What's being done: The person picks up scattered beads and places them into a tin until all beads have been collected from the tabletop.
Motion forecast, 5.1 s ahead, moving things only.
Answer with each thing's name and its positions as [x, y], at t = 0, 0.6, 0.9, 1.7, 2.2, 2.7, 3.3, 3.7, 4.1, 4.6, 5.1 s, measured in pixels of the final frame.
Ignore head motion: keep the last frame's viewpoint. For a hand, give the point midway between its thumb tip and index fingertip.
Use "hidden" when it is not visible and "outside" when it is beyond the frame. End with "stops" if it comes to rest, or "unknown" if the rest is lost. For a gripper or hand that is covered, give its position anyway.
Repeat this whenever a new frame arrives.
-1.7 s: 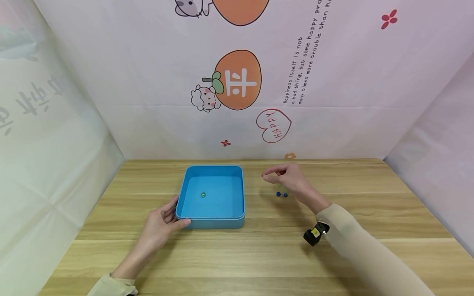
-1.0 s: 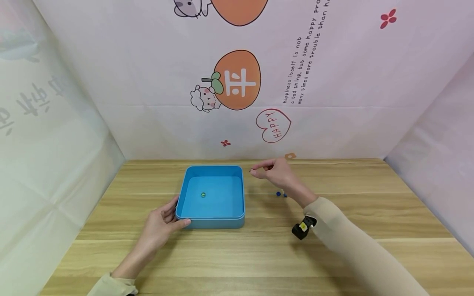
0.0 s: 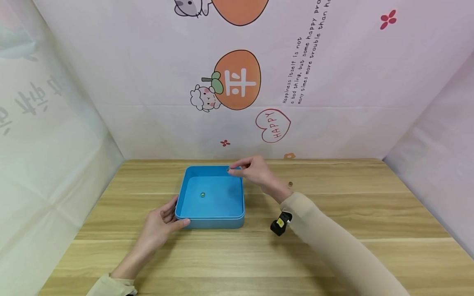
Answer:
dark brown glass bead: [229, 169] [217, 173] [213, 175] [206, 177] [206, 180] [206, 181] [215, 191] stops
right hand: [233, 171] [223, 174] [219, 175] [214, 177] [213, 180] [214, 181] [222, 166] [247, 160] [271, 164] [292, 176] [296, 181]

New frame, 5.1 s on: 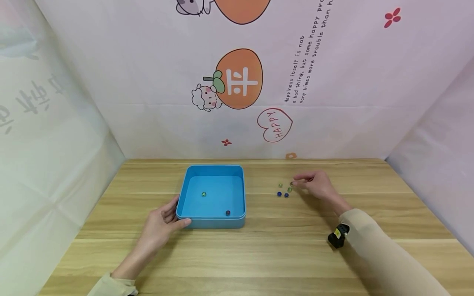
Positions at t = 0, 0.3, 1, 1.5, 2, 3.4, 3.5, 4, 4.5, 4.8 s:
dark brown glass bead: [292, 183] [292, 183] [292, 183] [291, 184] [291, 183] [287, 181] [287, 181] [282, 181] [273, 179] [266, 177]
right hand: [298, 181] [299, 182] [298, 183] [296, 183] [296, 183] [292, 181] [292, 181] [287, 181] [279, 179] [272, 178]

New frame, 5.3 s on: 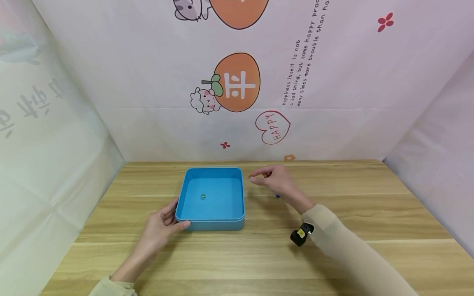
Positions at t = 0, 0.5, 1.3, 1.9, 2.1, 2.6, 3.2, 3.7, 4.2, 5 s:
dark brown glass bead: [249, 177] [236, 174] [219, 173] [209, 176] [207, 177] [203, 180] [203, 183] [203, 186] [235, 215] [235, 215]
right hand: [255, 179] [242, 177] [226, 176] [217, 179] [215, 179] [212, 181] [212, 183] [212, 184] [216, 178] [266, 175]

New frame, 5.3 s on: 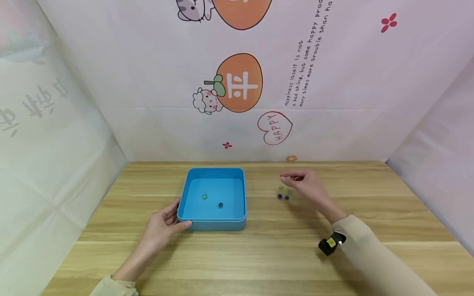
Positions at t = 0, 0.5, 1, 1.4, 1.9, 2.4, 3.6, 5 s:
pale green glass bead: [290, 192] [290, 192] [290, 192] [290, 192] [290, 192] [290, 192] [288, 190] [286, 183]
right hand: [285, 177] [298, 183] [299, 187] [297, 191] [295, 192] [294, 192] [293, 190] [292, 183]

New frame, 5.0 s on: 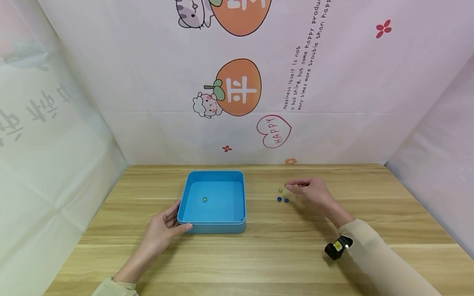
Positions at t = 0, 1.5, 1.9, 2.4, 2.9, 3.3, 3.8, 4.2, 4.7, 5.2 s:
pale green glass bead: [285, 185] [267, 179] [259, 179] [248, 179] [240, 181] [234, 181] [224, 182] [217, 183] [211, 182] [208, 184]
right hand: [291, 185] [273, 180] [266, 180] [255, 180] [246, 182] [240, 182] [230, 184] [224, 185] [219, 184] [216, 185]

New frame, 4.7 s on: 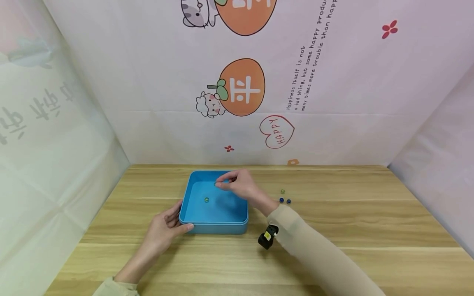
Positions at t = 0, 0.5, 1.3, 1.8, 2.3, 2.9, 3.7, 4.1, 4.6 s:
pale green glass bead: [216, 183] [212, 185] [210, 187] [209, 187] [223, 200] stops
right hand: [221, 184] [218, 185] [216, 188] [217, 187] [218, 178] [255, 176] [292, 188] [298, 195] [299, 199]

